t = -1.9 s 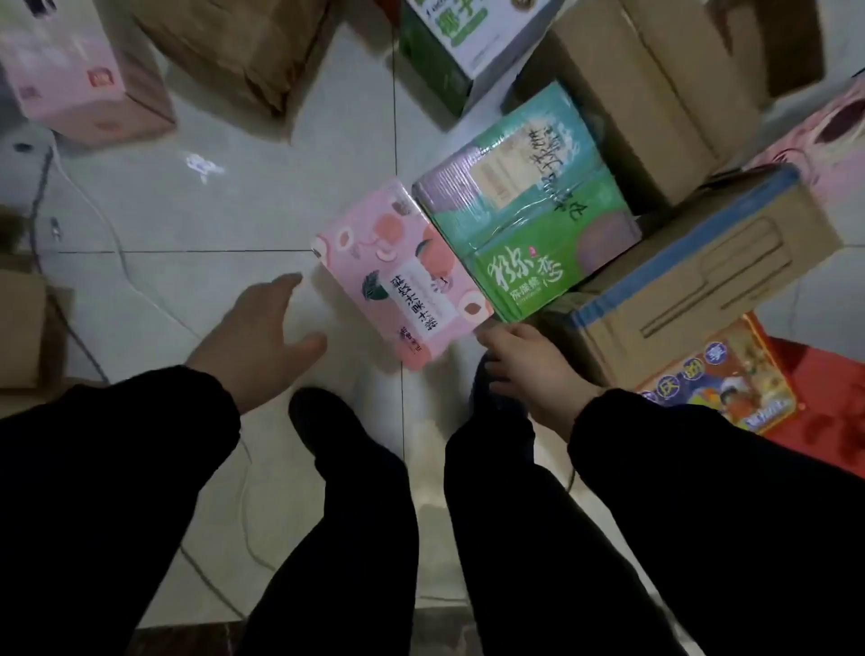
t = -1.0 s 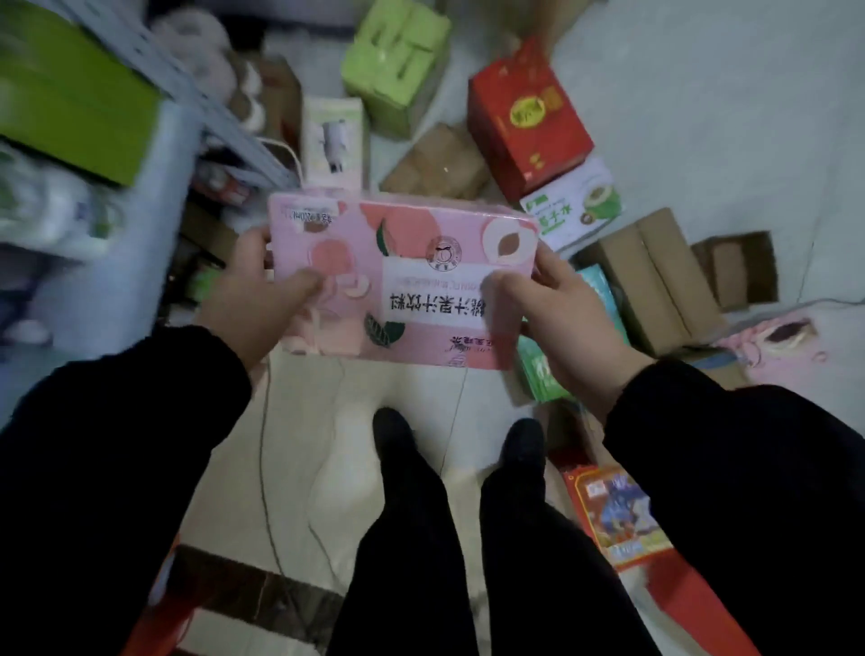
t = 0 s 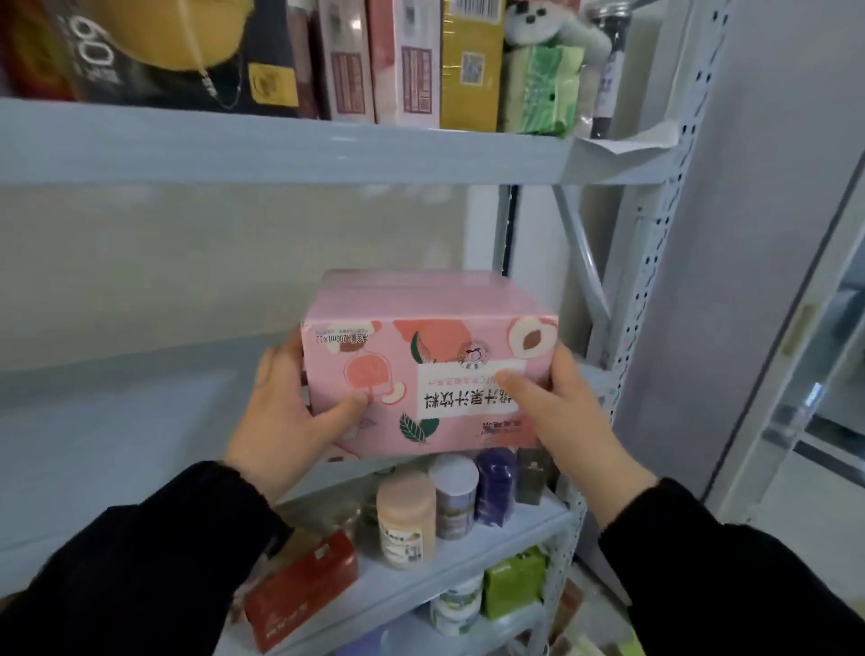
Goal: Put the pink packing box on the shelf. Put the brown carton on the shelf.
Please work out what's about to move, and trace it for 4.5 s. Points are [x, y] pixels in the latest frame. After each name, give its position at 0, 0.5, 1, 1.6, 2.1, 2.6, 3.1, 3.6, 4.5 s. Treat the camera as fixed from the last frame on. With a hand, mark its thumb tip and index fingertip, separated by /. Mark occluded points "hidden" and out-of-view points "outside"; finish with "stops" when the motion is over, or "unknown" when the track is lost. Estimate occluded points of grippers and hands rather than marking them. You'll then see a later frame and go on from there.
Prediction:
pink peach juice box: [427, 365] [425, 317] [461, 283] [482, 285] [481, 285] [486, 295] stops
left hand: [364, 396]/[331, 346] [385, 341]/[362, 322] [427, 316]/[410, 304] [442, 323]/[426, 318] [441, 330]/[413, 319] [527, 407]/[513, 397] outside outside outside
right hand: [497, 378]/[513, 339] [465, 326]/[473, 307] [494, 298]/[498, 289] [518, 271]/[517, 286] [516, 308]/[540, 297] [625, 488]/[636, 462] outside outside outside

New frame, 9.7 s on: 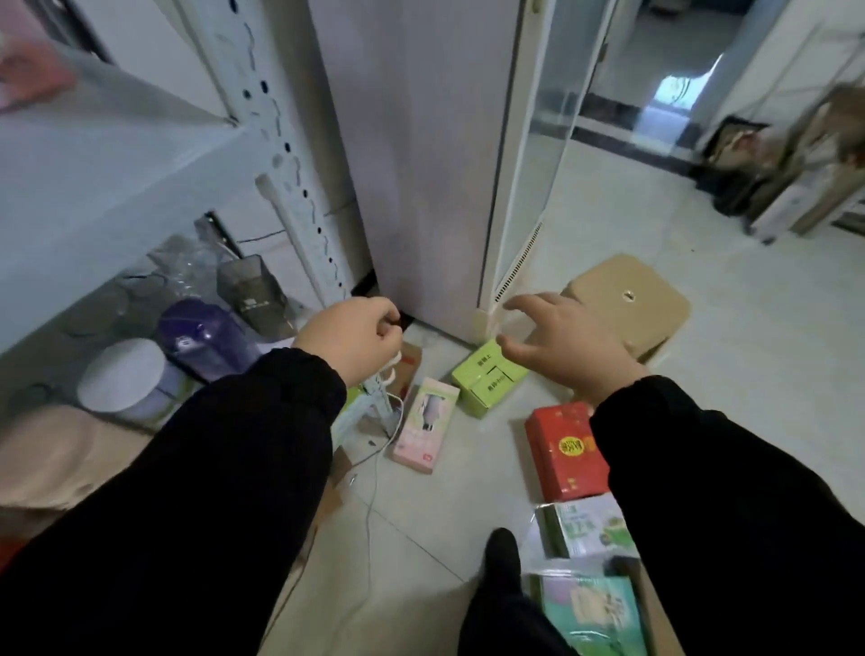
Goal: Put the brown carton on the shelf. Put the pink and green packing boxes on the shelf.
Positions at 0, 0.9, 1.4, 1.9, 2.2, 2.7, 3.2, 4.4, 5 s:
pink and green bottle box: [426, 425] [426, 425] [424, 419] [462, 335] [493, 253] [145, 233] outside outside outside
left hand: [392, 326]/[395, 318] [419, 437]/[414, 442] [414, 447]/[416, 448] [408, 399]/[405, 383] [412, 328]/[380, 277] outside unknown
right hand: [497, 339]/[504, 308] [452, 387]/[458, 379] [435, 398]/[448, 389] [495, 297]/[492, 286] [574, 216]/[564, 195] [362, 132]/[368, 12] outside outside outside

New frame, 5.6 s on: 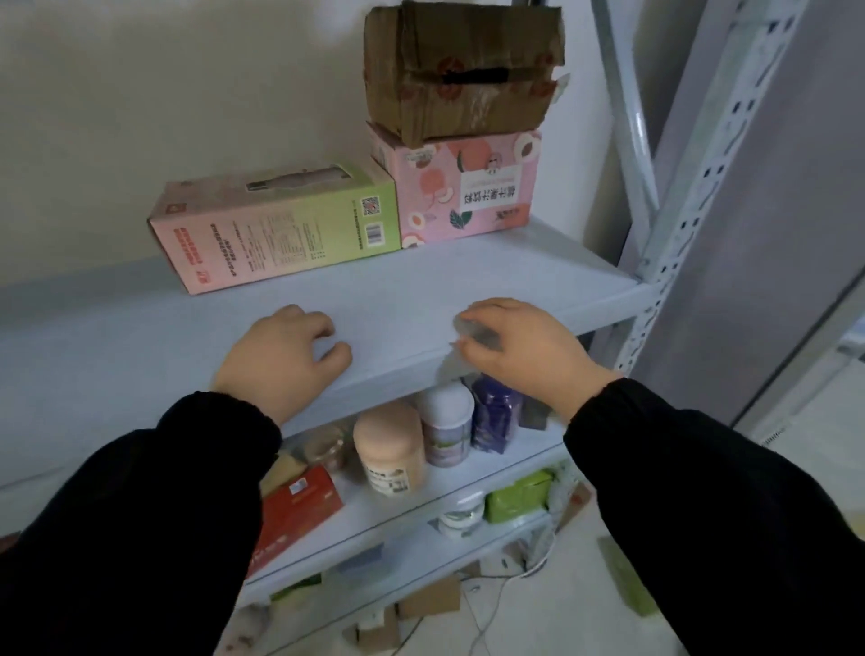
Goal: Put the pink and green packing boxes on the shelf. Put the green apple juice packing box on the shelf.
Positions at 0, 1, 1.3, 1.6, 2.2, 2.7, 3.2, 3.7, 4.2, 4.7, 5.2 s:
green apple juice box: [627, 575] [627, 575] [627, 575] [627, 575] [654, 572] [699, 481] [836, 376] [532, 392] [231, 284] [218, 123] [271, 133]
left hand: [344, 338]/[332, 337] [732, 510]/[716, 507] [699, 535]/[684, 533] [662, 608]/[645, 598] [652, 569]/[644, 568] [702, 461]/[683, 441] [838, 395]/[811, 326] outside/[289, 431] [106, 400]/outside [138, 150]/[45, 72] [214, 202]/[158, 162]
right hand: [461, 344]/[464, 320] [848, 564]/[852, 563] [784, 559]/[788, 564] [733, 596]/[740, 595] [714, 564]/[715, 570] [804, 487]/[822, 464] outside [815, 566]/outside [350, 280]/[359, 183] [320, 108]/[329, 52] [354, 186]/[357, 127]

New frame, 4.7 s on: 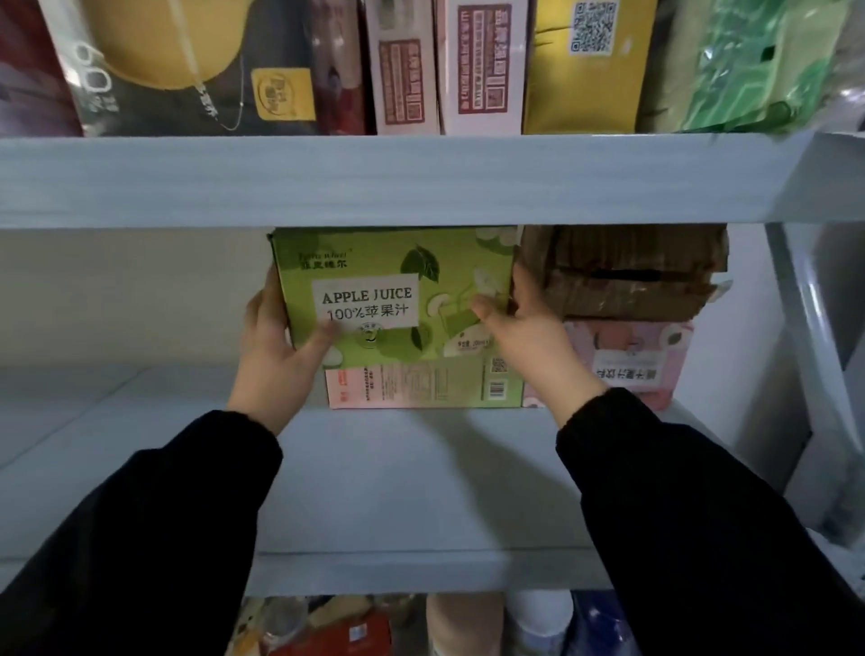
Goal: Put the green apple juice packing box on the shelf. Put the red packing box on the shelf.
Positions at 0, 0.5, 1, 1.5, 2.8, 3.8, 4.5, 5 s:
green apple juice box: [395, 295] [429, 296] [436, 290] stops
left hand: [335, 319]/[300, 264] [373, 346]/[345, 310] [377, 347]/[354, 318] [386, 372]/[377, 335] [590, 592]/[599, 559] outside outside outside
right hand: [476, 298]/[494, 254] [489, 350]/[503, 304] [486, 367]/[504, 313] [482, 369]/[508, 320] outside unknown

